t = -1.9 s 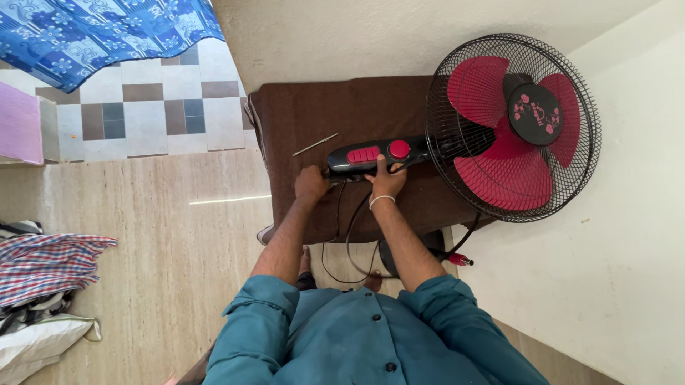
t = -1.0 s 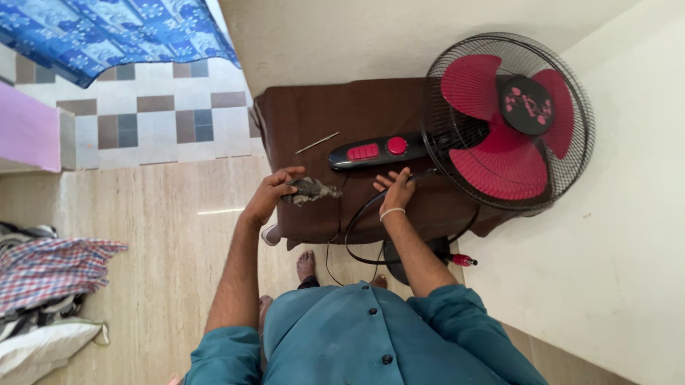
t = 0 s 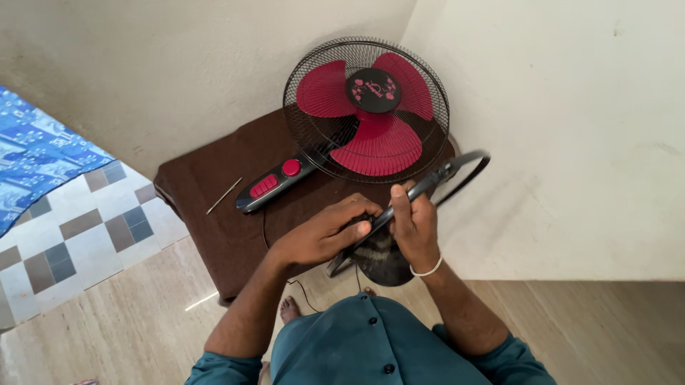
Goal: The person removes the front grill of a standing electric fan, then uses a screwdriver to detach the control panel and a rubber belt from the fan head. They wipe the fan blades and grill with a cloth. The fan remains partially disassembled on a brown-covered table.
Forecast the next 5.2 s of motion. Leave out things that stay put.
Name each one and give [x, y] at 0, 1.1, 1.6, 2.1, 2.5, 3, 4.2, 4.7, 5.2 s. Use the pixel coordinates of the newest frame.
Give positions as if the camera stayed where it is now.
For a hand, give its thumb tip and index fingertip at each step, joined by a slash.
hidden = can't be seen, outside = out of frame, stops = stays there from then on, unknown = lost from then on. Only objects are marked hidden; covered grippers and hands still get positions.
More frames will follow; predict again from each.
grey striped cloth: [372, 244] [411, 186] [406, 199] [413, 228] [422, 239] [409, 235] [427, 266] [410, 251] [422, 274]
black plastic grill rim ring: [412, 211] [431, 140] [434, 152] [437, 152] [450, 152] [440, 143] [410, 150] [451, 175] [420, 170]
left hand: [368, 231]/[380, 221] [389, 161]/[395, 167] [405, 165]/[413, 162] [399, 144]/[405, 149] [400, 139]/[412, 140] [393, 153]/[401, 164] [328, 118]/[337, 120] [396, 177]/[403, 180] [342, 125]/[351, 129]
right hand: [395, 188]/[394, 209] [413, 196]/[409, 167] [404, 197]/[408, 172] [414, 233]/[426, 210] [419, 238]/[432, 223] [413, 236]/[425, 218] [431, 261]/[439, 247] [419, 246]/[425, 231] [431, 270]/[433, 257]

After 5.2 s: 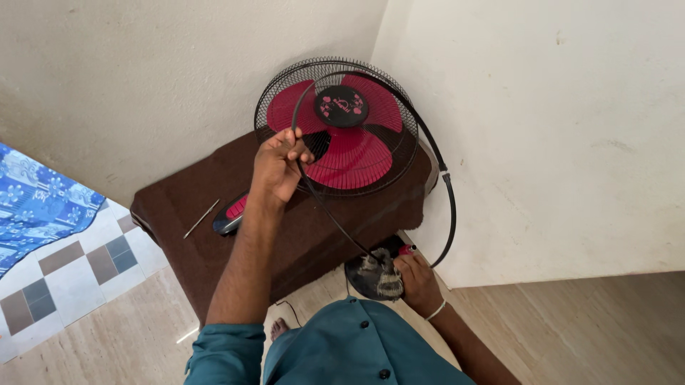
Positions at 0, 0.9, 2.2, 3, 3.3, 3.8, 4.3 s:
grey striped cloth: [385, 276] [393, 268] [390, 249] [399, 259] [431, 231] [406, 271] [393, 275]
black plastic grill rim ring: [374, 171] [386, 170] [403, 160] [395, 159] [398, 151] [398, 161] [373, 141]
left hand: [293, 130]/[301, 133] [313, 142]/[323, 149] [364, 183]/[368, 185] [371, 186]/[373, 184] [369, 193]/[372, 192] [355, 184]/[357, 181] [290, 170]/[286, 164]
right hand: [395, 272]/[395, 258] [400, 267]/[404, 252] [389, 250]/[403, 235] [392, 265]/[404, 244] [436, 228]/[422, 223] [399, 279]/[397, 258] [398, 279]/[398, 263]

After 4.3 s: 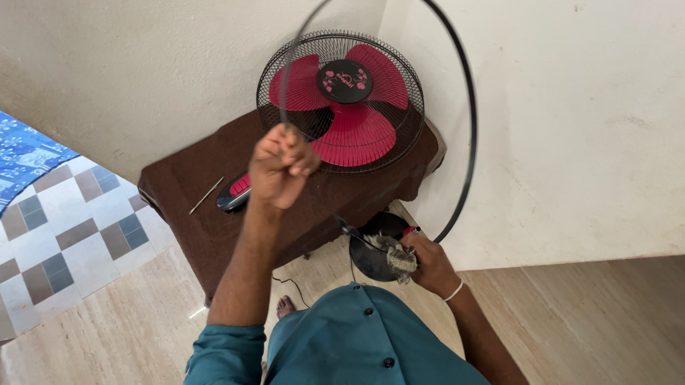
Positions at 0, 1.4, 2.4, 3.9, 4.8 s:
grey striped cloth: [398, 258] [261, 251] [270, 204] [449, 159] [373, 83]
black plastic grill rim ring: [379, 120] [199, 210] [227, 188] [249, 193] [249, 193]
left hand: [293, 151]/[288, 144] [138, 262]/[153, 264] [195, 247]/[177, 252] [379, 160]/[368, 143] [368, 147]/[365, 122]
right hand: [403, 261]/[403, 245] [274, 233]/[260, 236] [273, 204]/[264, 187] [454, 165]/[452, 158] [370, 105]/[369, 94]

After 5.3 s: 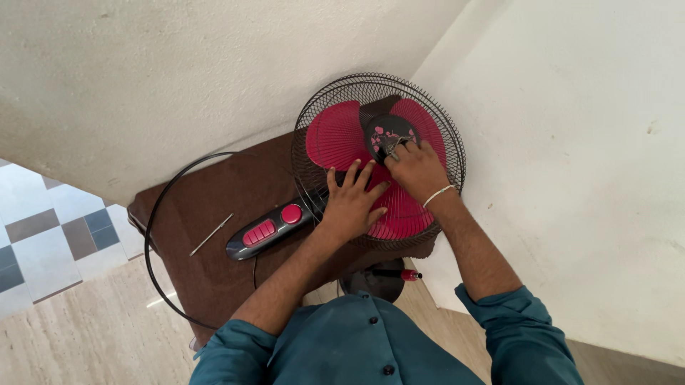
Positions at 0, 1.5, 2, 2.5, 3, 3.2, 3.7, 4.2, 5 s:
grey striped cloth: [395, 144] [345, 173] [384, 132] [327, 160] [342, 116] [303, 160] [344, 89] [436, 84] [472, 125]
front wire fan grill: [383, 152] [393, 148] [390, 144] [398, 148] [398, 152] [403, 152] [399, 159] [390, 156] [387, 150]
left hand: [384, 212]/[386, 184] [329, 192]/[308, 164] [329, 187]/[306, 167] [326, 183]/[325, 176] [324, 185]/[324, 180] [324, 183]/[324, 175] [326, 188]/[326, 182] [321, 186]/[320, 179] [322, 179]/[322, 172]
right hand: [396, 165]/[394, 162] [352, 201]/[336, 182] [378, 156]/[371, 138] [342, 181]/[323, 174] [353, 143]/[339, 137] [323, 183]/[309, 178] [351, 107]/[350, 104] [433, 95]/[433, 89] [464, 146]/[461, 132]

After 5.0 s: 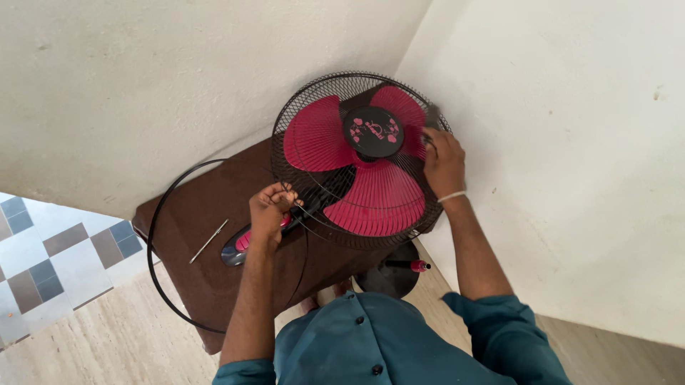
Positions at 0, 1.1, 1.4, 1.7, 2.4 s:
grey striped cloth: [432, 120] [461, 143] [457, 133] [431, 120] [461, 170]
right hand: [427, 143]/[421, 129] [465, 176]/[467, 170] [461, 150]/[461, 148] [431, 115]/[434, 110] [470, 168]/[472, 171]

